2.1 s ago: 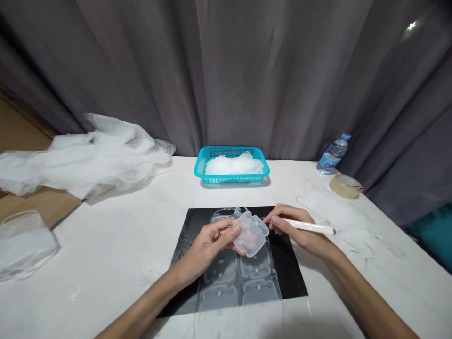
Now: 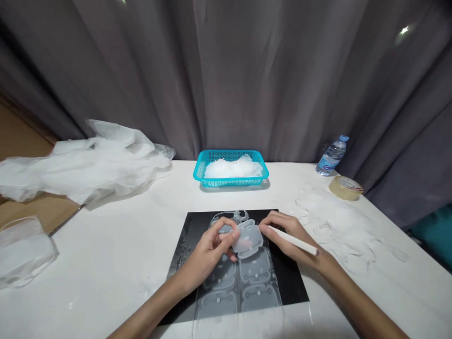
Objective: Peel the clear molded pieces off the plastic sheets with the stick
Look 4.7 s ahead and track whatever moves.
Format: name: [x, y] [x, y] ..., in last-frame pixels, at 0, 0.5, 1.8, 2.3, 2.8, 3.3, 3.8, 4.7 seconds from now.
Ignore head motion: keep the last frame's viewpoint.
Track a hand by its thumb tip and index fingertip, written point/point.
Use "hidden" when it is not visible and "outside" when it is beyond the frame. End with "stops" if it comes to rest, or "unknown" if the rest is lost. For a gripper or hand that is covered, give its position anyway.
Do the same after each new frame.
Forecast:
clear molded plastic piece: [247, 239] [216, 151] [197, 173] stops
white stick tool: [292, 240] [280, 240] [249, 260] [254, 272] [250, 260] [250, 266] [251, 266] [253, 284]
left hand: [241, 231]/[237, 236] [221, 156]/[213, 151] [225, 262]/[226, 231] [224, 265]/[225, 230] [225, 262]/[227, 235] [226, 266]/[227, 237] [226, 265]/[227, 236] [225, 265]/[222, 222]
right hand: [262, 227]/[263, 235] [261, 221]/[258, 229] [227, 258]/[224, 261] [233, 260]/[224, 258] [227, 259]/[223, 259] [228, 261]/[223, 261] [229, 260]/[223, 259] [231, 260]/[218, 255]

